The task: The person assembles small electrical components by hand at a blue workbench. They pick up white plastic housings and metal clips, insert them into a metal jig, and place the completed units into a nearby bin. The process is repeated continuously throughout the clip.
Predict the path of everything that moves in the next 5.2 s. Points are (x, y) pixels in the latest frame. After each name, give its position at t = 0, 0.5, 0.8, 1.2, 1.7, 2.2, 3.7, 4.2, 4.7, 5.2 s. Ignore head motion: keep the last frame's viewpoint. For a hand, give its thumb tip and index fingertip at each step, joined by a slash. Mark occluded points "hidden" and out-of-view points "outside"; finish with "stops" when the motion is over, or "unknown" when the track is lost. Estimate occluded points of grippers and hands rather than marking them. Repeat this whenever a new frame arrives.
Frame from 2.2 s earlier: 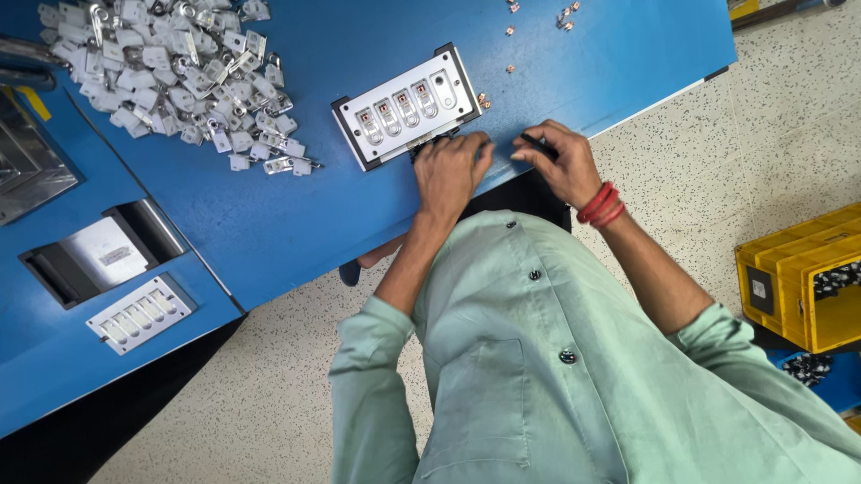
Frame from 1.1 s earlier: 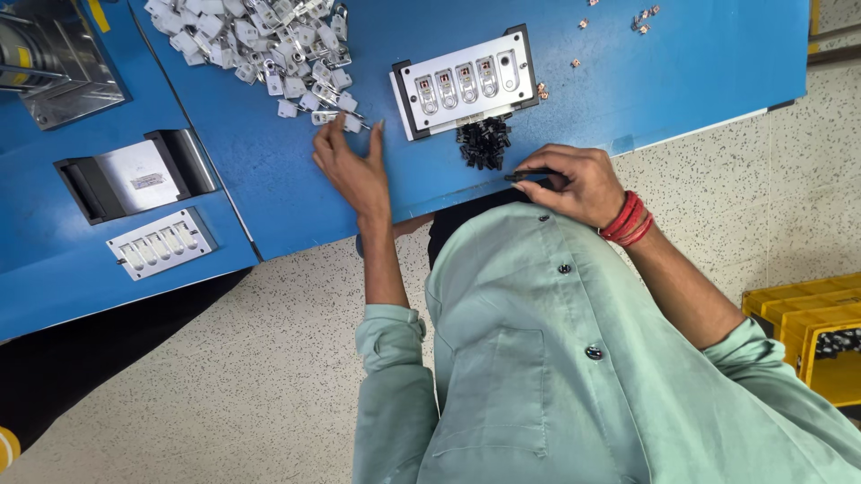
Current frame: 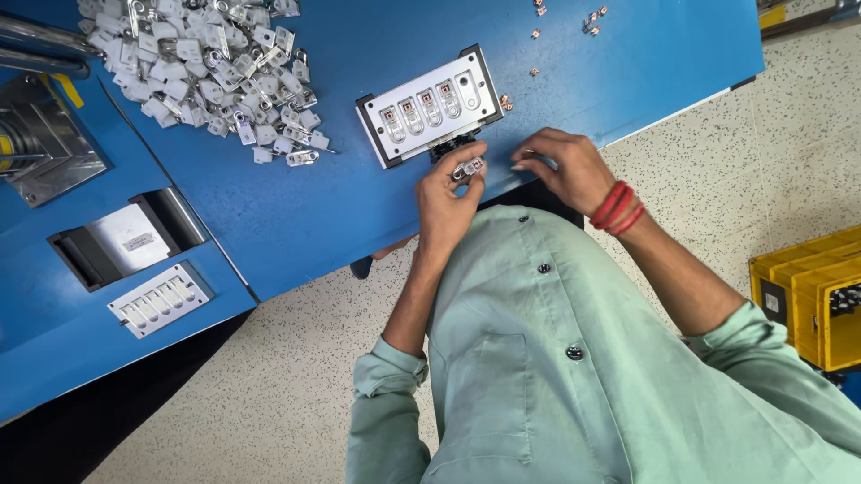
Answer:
black tweezers: (527, 156) (515, 176) (521, 180) (521, 178) (523, 181) (509, 140) (572, 121) (566, 114) (567, 104) (556, 109)
five-slot metal jig plate: (429, 108) (429, 108) (429, 108) (429, 108) (429, 108) (429, 108) (97, 239) (107, 233) stops
five-slot metal jig plate: (159, 300) (159, 300) (159, 300) (159, 300) (159, 300) (159, 300) (159, 300) (218, 272) (446, 101) (437, 100)
white housing with metal clip: (467, 169) (468, 173) (466, 170) (462, 171) (465, 173) (487, 154) (139, 221) hidden hidden hidden
heap of small black parts: (452, 148) (452, 148) (452, 148) (452, 148) (452, 148) (452, 148) (452, 148) (452, 148) (452, 148) (466, 160)
left hand: (482, 169)/(482, 144) (485, 172)/(484, 149) (481, 176)/(484, 150) (483, 173)/(481, 151) (482, 175)/(483, 153) (507, 200)/(477, 134) (136, 258)/(126, 248) (239, 292)/(208, 255) (467, 143)/(457, 48) (488, 191)/(490, 155)
right hand: (520, 166)/(516, 157) (512, 190)/(509, 177) (503, 192)/(498, 178) (503, 190)/(498, 176) (499, 189)/(496, 178) (489, 169)/(488, 132) (548, 125)/(565, 105) (549, 113)/(563, 91) (551, 105)/(559, 93) (536, 110)/(543, 97)

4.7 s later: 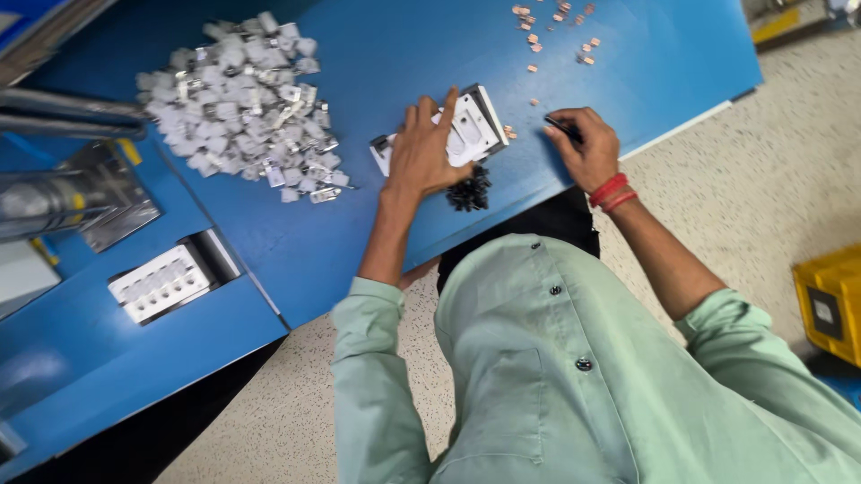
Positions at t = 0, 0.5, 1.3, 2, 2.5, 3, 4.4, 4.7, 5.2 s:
black tweezers: (562, 128) (552, 133) (543, 139) (540, 109) (558, 105) (565, 132) (455, 213) (457, 218) (479, 206)
five-slot metal jig plate: (444, 137) (426, 139) stops
handful of white housings: hidden hidden hidden hidden hidden hidden (332, 161) (326, 173) (347, 211)
heap of small black parts: (470, 191) (471, 187) (461, 178) (453, 184) (444, 182) (467, 176) (423, 185) stops
left hand: (470, 170)/(454, 87) (494, 213)/(493, 180) (465, 195)/(456, 182) (456, 202)/(458, 192) (484, 180)/(488, 173) (464, 204)/(464, 189) (367, 170)/(331, 157) (331, 153)/(315, 152) (332, 215)/(334, 194)
right hand: (547, 130)/(554, 118) (533, 135)/(539, 123) (528, 144)/(529, 130) (520, 120)/(530, 108) (533, 121)/(545, 112) (547, 145)/(550, 135) (444, 224)/(440, 213) (447, 231)/(445, 220) (468, 219)/(461, 211)

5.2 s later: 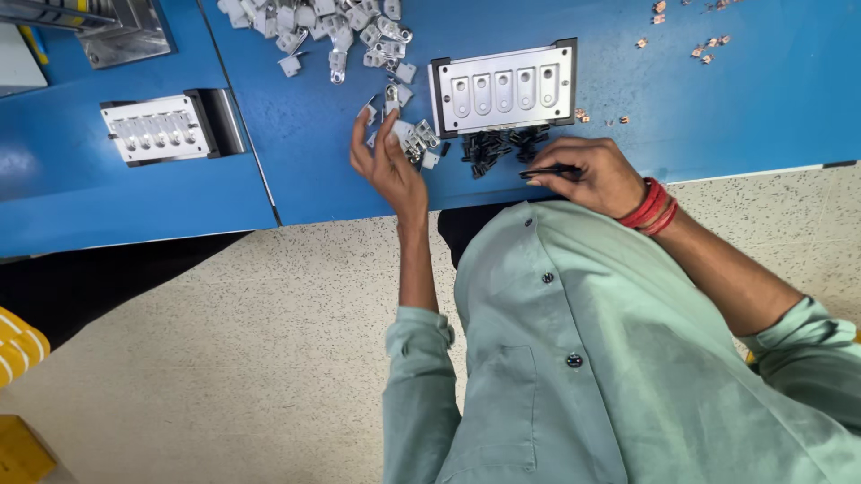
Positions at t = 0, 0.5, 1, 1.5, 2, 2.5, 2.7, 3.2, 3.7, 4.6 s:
black tweezers: (552, 171) (553, 141) (574, 152) (587, 168) (567, 179) (576, 182) (597, 184) (598, 192) (599, 200) (601, 182)
white housing with metal clip: hidden (511, 146) (528, 164) (523, 170) (525, 171) (517, 161) (491, 135) (473, 88) stops
left hand: (390, 137)/(396, 114) (492, 149)/(506, 124) (549, 180)/(540, 144) (538, 171)/(539, 147) (533, 182)/(541, 150) (519, 170)/(533, 141) (493, 155)/(491, 127) (492, 105)/(463, 61) (480, 154)/(466, 149) (529, 191)/(528, 183)
right hand: (535, 181)/(531, 170) (523, 159)/(533, 143) (549, 163)/(555, 150) (571, 176)/(568, 161) (558, 192)/(554, 183) (569, 193)/(570, 183) (570, 187)/(573, 174) (561, 199)/(565, 187) (585, 209)/(585, 199) (592, 182)/(586, 174)

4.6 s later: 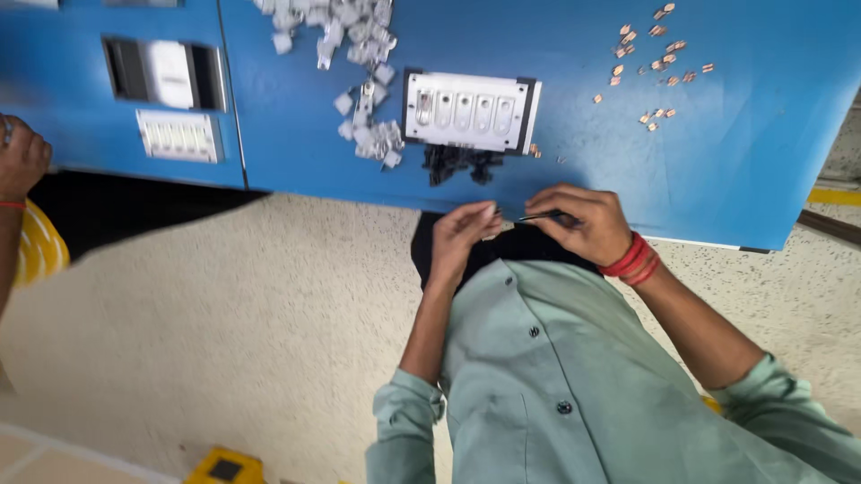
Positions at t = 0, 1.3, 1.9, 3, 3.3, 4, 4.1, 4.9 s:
black tweezers: (543, 216) (446, 197) (451, 199) (602, 210) (581, 163) hidden hidden hidden
white housing with metal clip: hidden (322, 162) (335, 165) (406, 57) stops
left hand: (486, 210)/(490, 202) (428, 198)/(436, 170) (443, 190)/(445, 165) (442, 169)/(446, 163) (432, 181)/(435, 167) (527, 205)/(530, 189) (552, 202)/(556, 185) (468, 207)/(463, 184)
right hand: (536, 215)/(532, 206) (433, 202)/(440, 189) (466, 224)/(461, 217) (601, 191)/(596, 187) (555, 166)/(573, 149) (516, 267)/(522, 255) (513, 269)/(523, 256) (508, 238)/(518, 226)

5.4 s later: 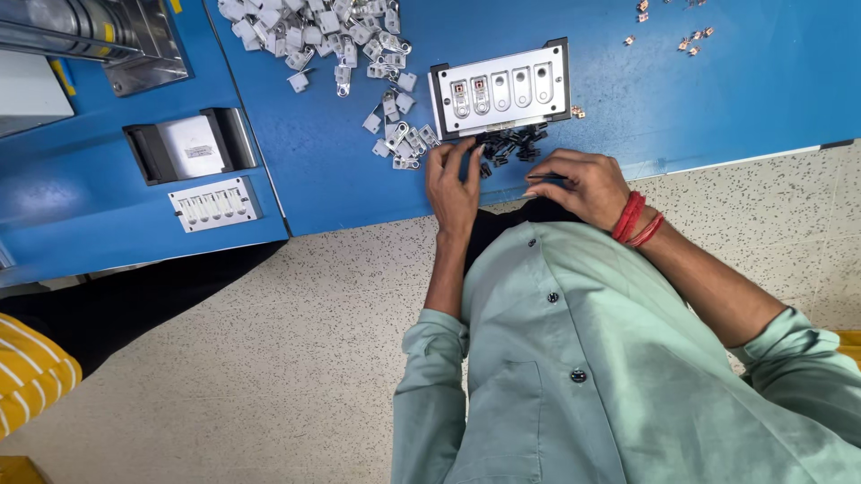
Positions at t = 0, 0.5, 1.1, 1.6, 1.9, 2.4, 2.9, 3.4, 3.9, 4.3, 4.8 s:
black tweezers: (546, 179) (554, 182) (550, 173) (586, 179) (577, 194) (573, 186) (628, 166) (636, 117) (623, 154) (577, 184) hidden
white housing with metal clip: hidden hidden (450, 160) (531, 182) (526, 180) (520, 177) (533, 88) stops
left hand: (479, 155)/(470, 142) (515, 188)/(519, 168) (458, 161)/(450, 141) (548, 187)/(552, 159) (539, 187)/(549, 157) (534, 184)/(545, 155) (553, 101)/(533, 58) (528, 185)/(512, 169) (504, 179)/(500, 159) (528, 185)/(532, 176) (524, 188)/(532, 185)
right hand: (530, 196)/(533, 179) (531, 190)/(529, 173) (529, 190)/(531, 169) (563, 192)/(567, 180) (583, 220)/(586, 209) (570, 199)/(569, 190) (624, 179)/(632, 172) (609, 128)/(627, 105) (589, 167)/(594, 151) (556, 191)/(558, 172) (541, 204)/(543, 182)

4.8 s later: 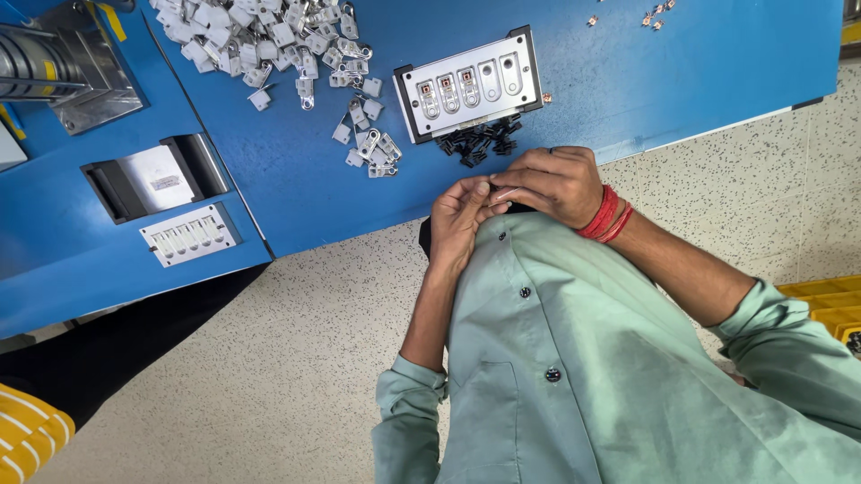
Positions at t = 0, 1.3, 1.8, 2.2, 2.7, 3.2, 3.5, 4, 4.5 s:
black tweezers: hidden (550, 169) (535, 181) (578, 155) (647, 119) (593, 98) (601, 104) (598, 99) (590, 105)
white housing with metal clip: hidden (490, 169) (494, 173) (518, 125) (511, 82) stops
left hand: (485, 186)/(493, 182) (497, 174)/(502, 146) (511, 175)/(511, 150) (526, 137)/(523, 108) (533, 129)/(526, 123) (538, 127)/(528, 114) (546, 150)/(534, 141) (522, 172)/(520, 156) (517, 175)/(517, 159)
right hand: (498, 202)/(499, 180) (535, 181)/(533, 165) (544, 202)/(545, 194) (579, 183)/(592, 174) (629, 128)/(625, 123) (563, 121)/(578, 88) (577, 111)/(589, 96) (569, 119)/(582, 97) (563, 117)/(577, 101)

